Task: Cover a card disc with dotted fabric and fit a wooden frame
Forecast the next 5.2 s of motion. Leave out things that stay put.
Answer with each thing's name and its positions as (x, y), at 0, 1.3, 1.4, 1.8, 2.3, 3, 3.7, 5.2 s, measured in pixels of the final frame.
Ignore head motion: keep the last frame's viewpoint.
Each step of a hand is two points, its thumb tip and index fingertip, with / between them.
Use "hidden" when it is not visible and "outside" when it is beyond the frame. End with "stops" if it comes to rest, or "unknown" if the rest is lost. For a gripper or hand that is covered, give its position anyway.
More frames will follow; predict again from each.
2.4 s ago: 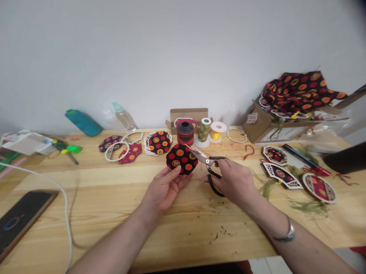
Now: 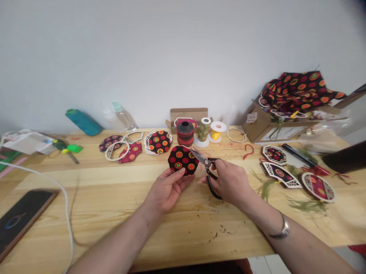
card disc with black dotted fabric: (183, 161) (182, 161) (182, 163) (184, 164) (187, 169) (192, 174) (196, 177) (201, 186)
black-handled scissors: (208, 164) (241, 155) (241, 155) (238, 154) (239, 155) (237, 159) stops
left hand: (186, 170)/(184, 166) (181, 165)/(180, 159) (179, 164)/(180, 156) (178, 165)/(181, 158) (187, 169)/(185, 158) (184, 165)/(188, 162) (183, 162)/(189, 165) (195, 173)/(196, 175)
right hand: (204, 170)/(214, 169) (239, 158)/(251, 162) (237, 158)/(250, 162) (236, 159)/(247, 165) (236, 159)/(250, 165) (227, 153)/(230, 160) (199, 167)/(201, 172) (199, 164)/(202, 172)

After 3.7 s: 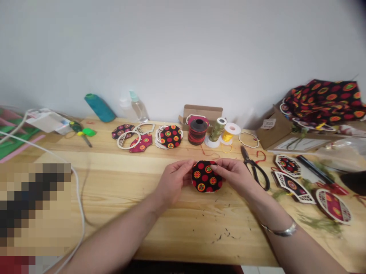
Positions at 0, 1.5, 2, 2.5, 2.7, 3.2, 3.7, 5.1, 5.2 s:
card disc with black dotted fabric: (206, 177) (210, 185) (206, 176) (202, 172) (202, 171) (205, 164) (204, 168) (209, 159) (210, 159)
left hand: (195, 160)/(199, 163) (206, 172)/(206, 174) (203, 166)/(201, 166) (197, 163)/(196, 164) (196, 162)/(195, 163) (200, 166)/(199, 167) (196, 161)/(195, 164) (193, 160)/(192, 167) (190, 157)/(189, 169)
right hand: (210, 167)/(210, 171) (210, 163)/(211, 172) (213, 160)/(213, 170) (209, 163)/(212, 174) (217, 156)/(214, 170) (213, 160)/(218, 170) (211, 163)/(214, 172) (218, 157)/(220, 166) (219, 156)/(221, 166)

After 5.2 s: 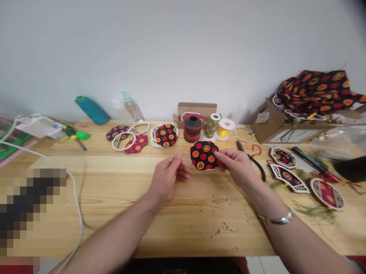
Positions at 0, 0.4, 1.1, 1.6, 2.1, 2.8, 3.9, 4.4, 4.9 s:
card disc with black dotted fabric: (205, 155) (204, 155) (203, 165) (209, 182) (206, 174) (201, 164) (198, 158) (198, 160) (201, 157)
left hand: (185, 155)/(184, 166) (189, 160)/(187, 158) (195, 163)/(195, 161) (202, 178)/(205, 175) (199, 170)/(201, 169) (193, 162)/(192, 162) (191, 159)/(189, 157) (190, 159)/(189, 158) (188, 156)/(188, 154)
right hand: (214, 152)/(216, 162) (214, 152)/(216, 161) (214, 150)/(211, 161) (202, 169)/(203, 158) (209, 156)/(208, 157) (217, 148)/(211, 154) (198, 176)/(201, 151) (210, 154)/(207, 157) (211, 155)/(211, 158)

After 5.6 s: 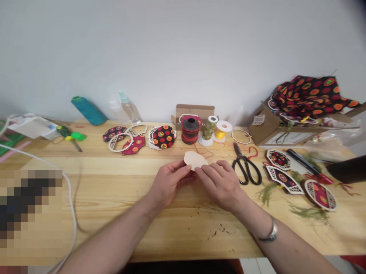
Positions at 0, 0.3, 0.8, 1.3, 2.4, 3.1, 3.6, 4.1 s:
card disc with black dotted fabric: (196, 162) (198, 166) (206, 186) (201, 189) (198, 187) stops
translucent glue bottle: (236, 118) (236, 118) (236, 118) (236, 118) (236, 118) (237, 119) (235, 135) (204, 161)
left hand: (193, 166)/(197, 160) (192, 170)/(197, 162) (199, 179)/(204, 175) (190, 162)/(189, 160) (190, 164)/(183, 178) (184, 157)/(182, 175) (195, 171)/(193, 156) (203, 183)/(201, 180)
right hand: (201, 175)/(196, 170) (211, 159)/(208, 150) (207, 169)/(211, 177) (201, 175)/(207, 181) (231, 139)/(237, 160) (227, 118)/(227, 116) (228, 142)/(229, 132) unknown

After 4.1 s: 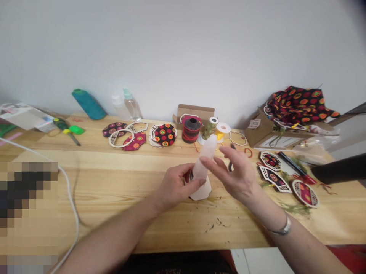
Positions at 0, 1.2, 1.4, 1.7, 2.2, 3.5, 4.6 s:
translucent glue bottle: (205, 158) (220, 159) (218, 158) (214, 162) (212, 164) (214, 162) (222, 156)
left hand: (204, 180)/(201, 177) (215, 216)/(204, 207) (214, 214)/(203, 205) (215, 212)/(202, 204) (215, 211)/(202, 204) (214, 208)/(203, 203) (212, 204)/(201, 202)

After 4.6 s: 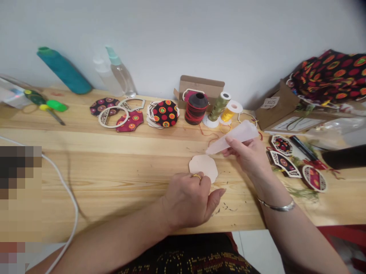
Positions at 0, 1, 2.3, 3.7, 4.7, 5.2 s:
translucent glue bottle: (236, 138) (239, 141) (240, 147) (224, 154) (222, 160) (224, 160)
left hand: (222, 191)/(207, 188) (221, 190)/(207, 186) (223, 198)/(209, 198) (166, 130)/(174, 132) (177, 133)/(182, 136) (178, 133)/(183, 137)
right hand: (225, 137)/(225, 140) (223, 146)/(228, 146) (227, 156)/(230, 155) (206, 164)/(210, 161) (205, 171)/(211, 166) (209, 172)/(212, 167)

